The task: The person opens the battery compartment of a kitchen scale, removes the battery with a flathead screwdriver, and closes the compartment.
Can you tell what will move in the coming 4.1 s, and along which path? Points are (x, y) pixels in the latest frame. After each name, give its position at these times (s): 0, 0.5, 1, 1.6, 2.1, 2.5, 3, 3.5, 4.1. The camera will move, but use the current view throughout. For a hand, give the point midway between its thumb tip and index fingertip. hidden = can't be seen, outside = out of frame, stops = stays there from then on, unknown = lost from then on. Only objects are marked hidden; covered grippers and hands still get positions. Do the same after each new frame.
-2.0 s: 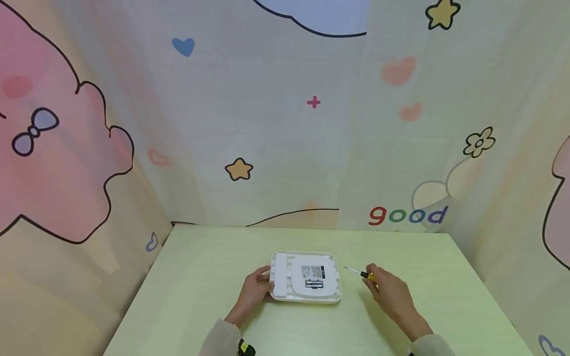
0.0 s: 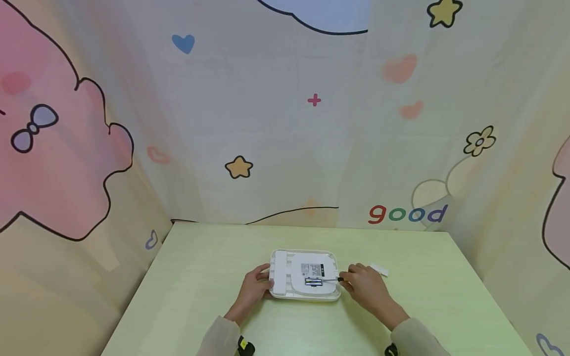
yellow-handled flathead screwdriver: (344, 280) (341, 278) (336, 275) (327, 274) (324, 274) (325, 274) (333, 275) (340, 277) (343, 280)
right hand: (340, 274) (338, 272) (337, 270) (332, 265) (330, 264) (332, 266) (337, 270) (337, 273) (339, 274)

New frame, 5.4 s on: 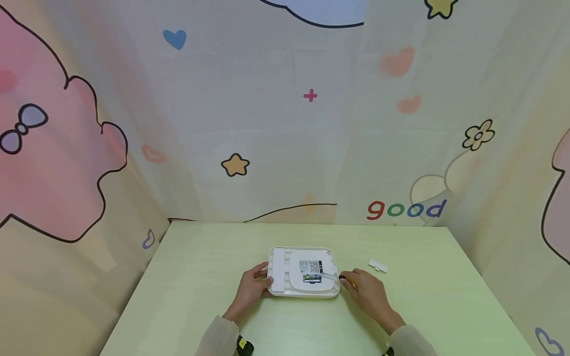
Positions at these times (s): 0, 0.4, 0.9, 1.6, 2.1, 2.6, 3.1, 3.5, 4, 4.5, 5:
yellow-handled flathead screwdriver: (345, 279) (349, 279) (348, 278) (344, 280) (341, 279) (339, 277) (332, 275) (324, 274) (326, 274) (334, 275) (339, 278)

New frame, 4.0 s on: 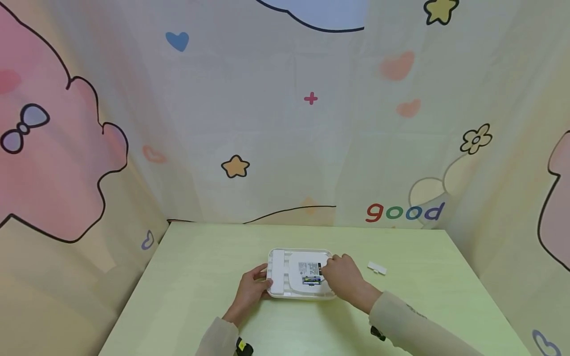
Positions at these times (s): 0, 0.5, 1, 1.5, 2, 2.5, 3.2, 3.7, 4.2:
yellow-handled flathead screwdriver: (325, 276) (333, 277) (338, 279) (340, 283) (334, 283) (342, 280) (344, 280) (340, 280) (336, 278)

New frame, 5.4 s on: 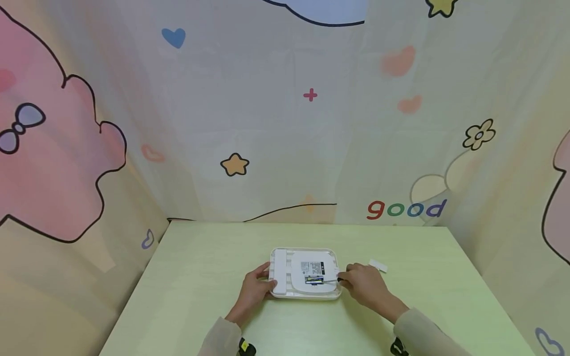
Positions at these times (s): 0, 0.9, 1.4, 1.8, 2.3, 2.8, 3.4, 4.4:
yellow-handled flathead screwdriver: (343, 280) (339, 279) (344, 278) (349, 280) (358, 279) (369, 286) (376, 293) (377, 301)
right hand: (339, 275) (334, 275) (338, 273) (342, 272) (350, 270) (359, 277) (367, 285) (359, 272)

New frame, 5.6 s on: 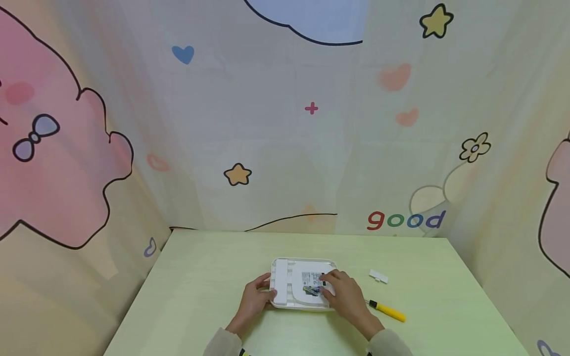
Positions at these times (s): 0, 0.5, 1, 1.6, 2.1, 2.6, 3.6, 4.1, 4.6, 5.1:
small AAA battery: (318, 289) (318, 287) (318, 287) (318, 285) (320, 282) (326, 276) (351, 264) (355, 262) (354, 265) (353, 270)
right hand: (321, 278) (319, 280) (319, 281) (320, 279) (323, 275) (329, 270) (352, 260) (356, 258) (355, 261) (354, 264)

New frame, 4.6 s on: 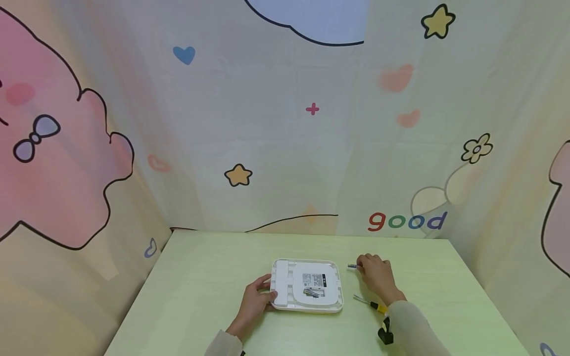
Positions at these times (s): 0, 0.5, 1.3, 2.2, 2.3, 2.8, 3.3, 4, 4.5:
right hand: (356, 262) (354, 265) (353, 263) (340, 263) (338, 264) (326, 272) (314, 279) (308, 284) (307, 284)

